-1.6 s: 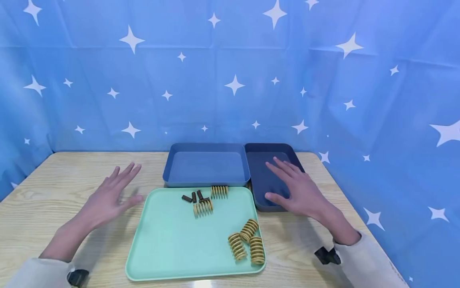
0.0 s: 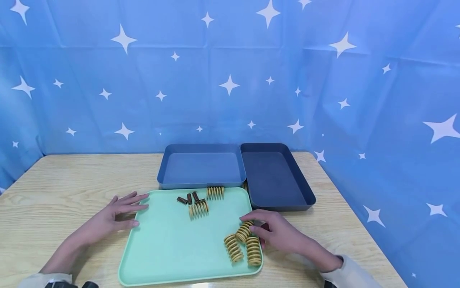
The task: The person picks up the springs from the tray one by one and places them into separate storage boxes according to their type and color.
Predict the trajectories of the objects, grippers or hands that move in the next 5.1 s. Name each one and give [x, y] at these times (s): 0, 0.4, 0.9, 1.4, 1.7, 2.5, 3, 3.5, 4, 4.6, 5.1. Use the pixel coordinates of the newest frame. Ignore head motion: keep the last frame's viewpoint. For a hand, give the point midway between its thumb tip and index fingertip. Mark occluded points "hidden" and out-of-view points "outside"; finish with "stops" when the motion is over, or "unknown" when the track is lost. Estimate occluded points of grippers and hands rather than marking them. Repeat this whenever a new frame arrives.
yellow coil spring: [244, 231] [245, 229] [243, 231] [245, 225] [244, 222] [231, 193] [221, 176] [211, 161] [199, 149] [190, 146] [190, 149]
right hand: [250, 225] [252, 227] [251, 230] [254, 225] [253, 221] [242, 193] [230, 176] [220, 162] [208, 150] [198, 146] [197, 150]

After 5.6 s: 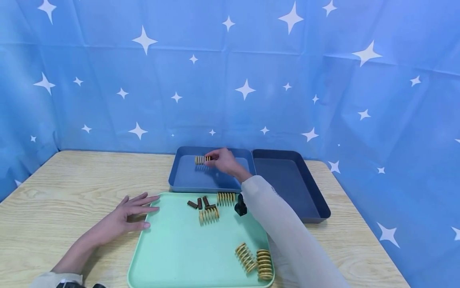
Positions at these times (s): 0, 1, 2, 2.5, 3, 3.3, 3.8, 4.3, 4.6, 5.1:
right hand: [210, 160] [212, 158] [214, 156] [217, 153] [219, 152] [224, 158] [237, 175] [247, 197] [254, 213] [264, 234]

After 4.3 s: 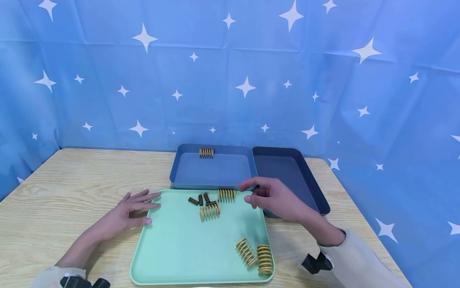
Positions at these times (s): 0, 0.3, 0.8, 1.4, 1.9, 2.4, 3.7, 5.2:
yellow coil spring: [264, 259] [264, 259] [264, 259] [264, 259] [264, 259] [262, 262] [264, 258] [254, 204]
right hand: [248, 194] [255, 209] [264, 230] [271, 246] [270, 252] [270, 257] [273, 255] [264, 203]

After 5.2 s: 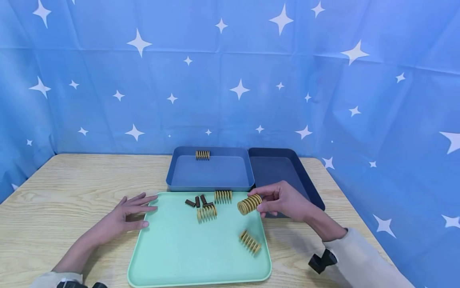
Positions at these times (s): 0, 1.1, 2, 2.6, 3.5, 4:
yellow coil spring: [249, 204] [237, 165] [228, 150] [225, 146] [221, 147] [219, 152]
right hand: [259, 202] [245, 164] [235, 149] [231, 146] [228, 147] [227, 151]

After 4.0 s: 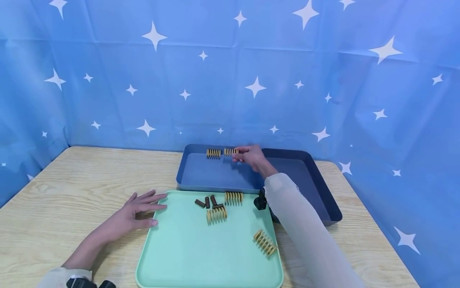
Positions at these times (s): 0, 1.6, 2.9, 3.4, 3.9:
right hand: [239, 151] [238, 154] [244, 145] [247, 156] [259, 182]

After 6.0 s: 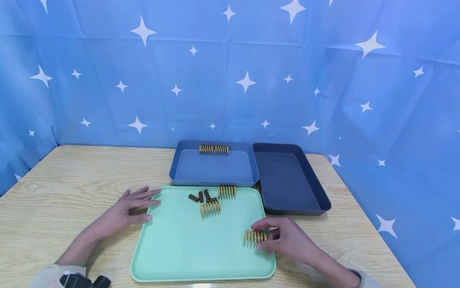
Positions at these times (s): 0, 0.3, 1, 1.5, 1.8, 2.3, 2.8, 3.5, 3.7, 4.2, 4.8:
yellow coil spring: [255, 236] [254, 238] [252, 239] [251, 238] [251, 238] [253, 229] [251, 213] [248, 187] [246, 181] [243, 171] [239, 161]
right hand: [260, 238] [259, 241] [257, 241] [258, 242] [258, 241] [259, 231] [258, 214] [255, 189] [253, 183] [249, 172] [245, 162]

